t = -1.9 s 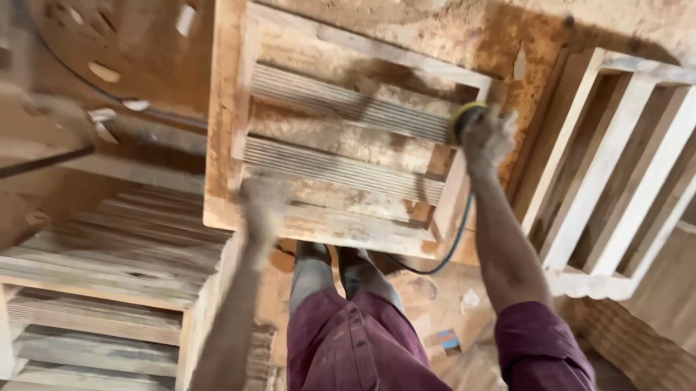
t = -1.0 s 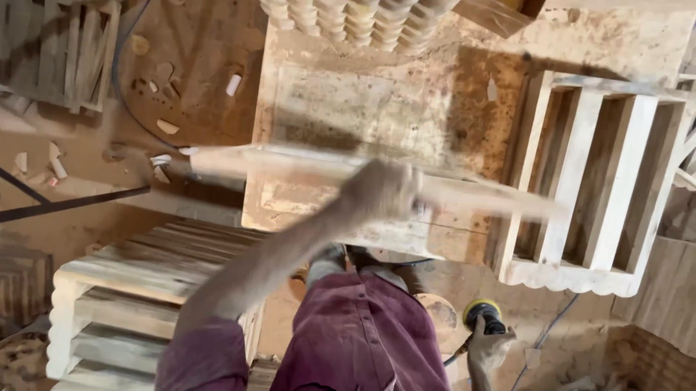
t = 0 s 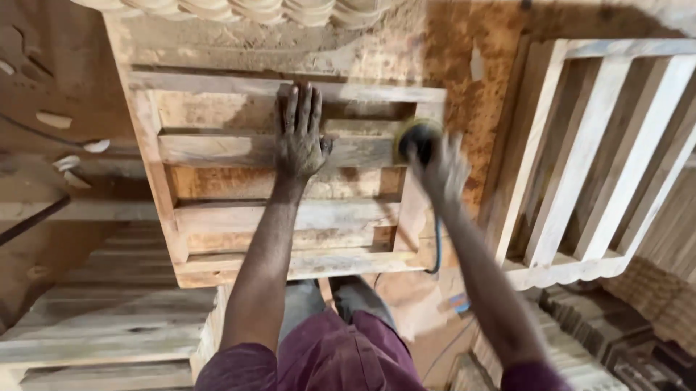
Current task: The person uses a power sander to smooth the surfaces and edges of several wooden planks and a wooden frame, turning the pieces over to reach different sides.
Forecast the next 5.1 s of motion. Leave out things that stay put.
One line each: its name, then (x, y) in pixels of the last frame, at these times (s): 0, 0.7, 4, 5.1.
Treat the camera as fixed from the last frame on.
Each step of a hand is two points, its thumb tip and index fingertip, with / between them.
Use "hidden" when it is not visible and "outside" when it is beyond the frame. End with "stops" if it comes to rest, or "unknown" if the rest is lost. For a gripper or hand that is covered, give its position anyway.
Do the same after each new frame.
slatted wooden frame with scalloped edge: (291, 179) (286, 188) (290, 170) (318, 197)
black and yellow power sander with blue hose: (420, 141) (437, 127) (410, 256) (355, 106)
left hand: (338, 138)/(316, 94) (333, 136)/(316, 99) (325, 119)/(317, 108) (271, 193)/(249, 181)
right hand: (412, 149)/(439, 133) (433, 131)/(459, 118) (399, 264)/(415, 256) (354, 93)/(364, 90)

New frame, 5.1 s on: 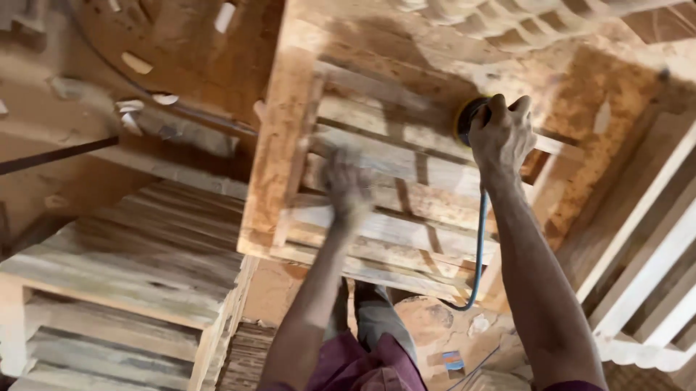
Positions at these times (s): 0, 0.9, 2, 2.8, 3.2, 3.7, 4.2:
slatted wooden frame with scalloped edge: (408, 190) (415, 189) (399, 204) (390, 200) (393, 207) (392, 208) (353, 204)
black and yellow power sander with blue hose: (476, 121) (341, 66) (460, 111) (337, 123) (331, 88) (329, 141) (304, 154)
left hand: (362, 173)/(351, 155) (287, 177)/(272, 172) (299, 178)/(289, 179) (307, 184)/(294, 173) (311, 186)/(295, 174) (313, 177)/(296, 171) (288, 197)/(263, 203)
right hand: (481, 109)/(491, 109) (333, 54)/(341, 44) (465, 92)/(477, 88) (332, 131)/(337, 106) (331, 84)/(332, 57) (324, 150)/(328, 135) (299, 165)/(299, 153)

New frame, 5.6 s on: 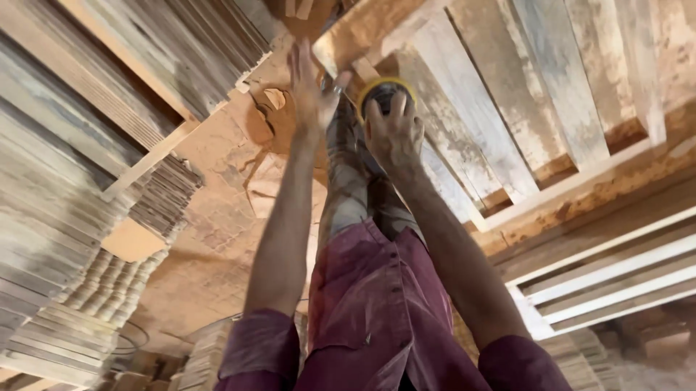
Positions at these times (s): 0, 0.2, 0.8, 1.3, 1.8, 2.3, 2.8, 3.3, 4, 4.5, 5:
slatted wooden frame with scalloped edge: (511, 92) (517, 89) (520, 81) (490, 109) (500, 109) (549, 82) (524, 82) (538, 87) (520, 88) (504, 81) (524, 88)
black and yellow power sander with blue hose: (386, 104) (397, 132) (443, 169) (440, 170) (486, 215) (483, 114) outside (452, 104) (454, 129) (432, 95) (472, 150)
left hand: (348, 75)/(302, 41) (368, 67)/(323, 1) (348, 53)/outside (314, 41)/outside (303, 51)/outside (337, 53)/(320, 15) (323, 58)/(301, 7) (331, 51)/(315, 12) (318, 51)/(297, 5) (301, 38)/outside (315, 45)/(297, 3)
right hand: (369, 119)/(373, 109) (381, 140)/(387, 135) (436, 170)/(438, 173) (434, 168)/(435, 173) (502, 218)/(502, 223) (484, 108)/(497, 105) (349, 7)/outside (445, 101)/(453, 97) (446, 127)/(451, 133) (417, 93)/(425, 84) (473, 147)/(482, 149)

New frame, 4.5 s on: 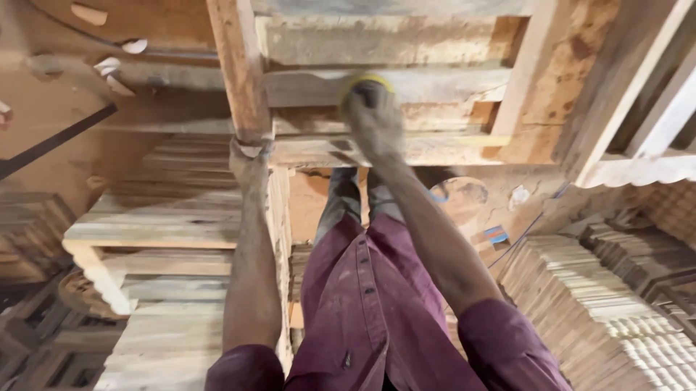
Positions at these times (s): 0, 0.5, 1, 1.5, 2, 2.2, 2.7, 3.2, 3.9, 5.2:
slatted wooden frame with scalloped edge: (389, 46) (396, 43) (403, 62) (410, 56) (389, 54) (399, 54) (399, 50) (388, 55) (386, 60) (358, 51)
black and yellow power sander with blue hose: (368, 98) (468, 86) (558, 95) outside outside (240, 4) (389, 6) (571, 5) outside (535, 178)
left hand: (271, 140)/(240, 129) (276, 140)/(248, 130) (280, 150)/(256, 136) (278, 153)/(244, 144) (268, 144)/(234, 134) (270, 141)/(245, 133) (269, 140)/(242, 131) (260, 146)/(237, 132) (267, 142)/(236, 132) (365, 159)/(359, 149)
right hand: (353, 109)/(353, 98) (466, 83)/(478, 76) (580, 81)/(595, 79) outside outside (223, 18)/(220, 2) (383, 2)/outside outside (275, 12)/outside (526, 182)/(589, 177)

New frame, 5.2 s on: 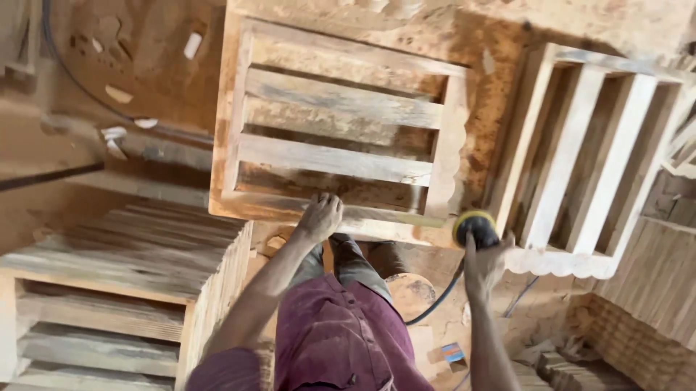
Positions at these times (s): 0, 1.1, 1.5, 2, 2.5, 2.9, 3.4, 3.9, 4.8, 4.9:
slatted wooden frame with scalloped edge: (343, 130) (429, 117) (425, 100) (409, 109) (395, 108) (425, 108) (431, 115) (437, 138) (416, 134) (407, 137)
black and yellow power sander with blue hose: (476, 231) (424, 106) (405, 100) (386, 114) (346, 156) (356, 163) (408, 139) (438, 123) (362, 166) (373, 163)
left hand: (342, 211)/(338, 203) (402, 141)/(374, 129) (402, 131)/(371, 121) (394, 120)/(365, 114) (396, 96)/(370, 83) (388, 106)/(370, 93) (387, 121)/(357, 104) (397, 172)/(373, 150) (406, 148)/(400, 106) (402, 147)/(392, 102)
right hand: (470, 235)/(515, 231) (418, 91)/(441, 84) (397, 93)/(430, 86) (372, 112)/(399, 108) (334, 154)/(350, 150) (350, 172)/(373, 160) (407, 146)/(423, 132) (429, 118)/(468, 106) (345, 159)/(366, 142) (339, 160)/(361, 142)

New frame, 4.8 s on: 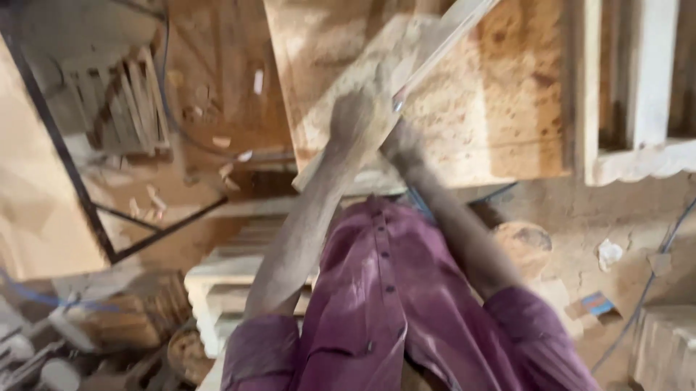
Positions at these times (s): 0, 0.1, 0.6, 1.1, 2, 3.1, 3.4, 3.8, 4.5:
slatted wooden frame with scalloped edge: (408, 81) (404, 88) (409, 74) (421, 83) (448, 82) (415, 122) (414, 126) (432, 96) (430, 109)
black and yellow power sander with blue hose: (391, 133) (402, 127) (360, 144) (479, 46) (470, 72) (400, 176) (386, 195) (398, 158) (647, 48)
left hand: (403, 98)/(383, 62) (402, 99)/(380, 62) (372, 98)/(350, 90) (380, 118)/(356, 87) (417, 124)/(395, 121) (420, 121)/(412, 88) (412, 125)/(411, 96) (388, 114)/(393, 85) (391, 143)/(378, 117)
right hand: (374, 131)/(390, 109) (370, 134)/(385, 111) (362, 162)/(371, 139) (470, 63)/(503, 45) (456, 71)/(493, 41) (378, 183)/(415, 158) (390, 216)/(403, 192) (398, 181)/(419, 154) (616, 79)/outside

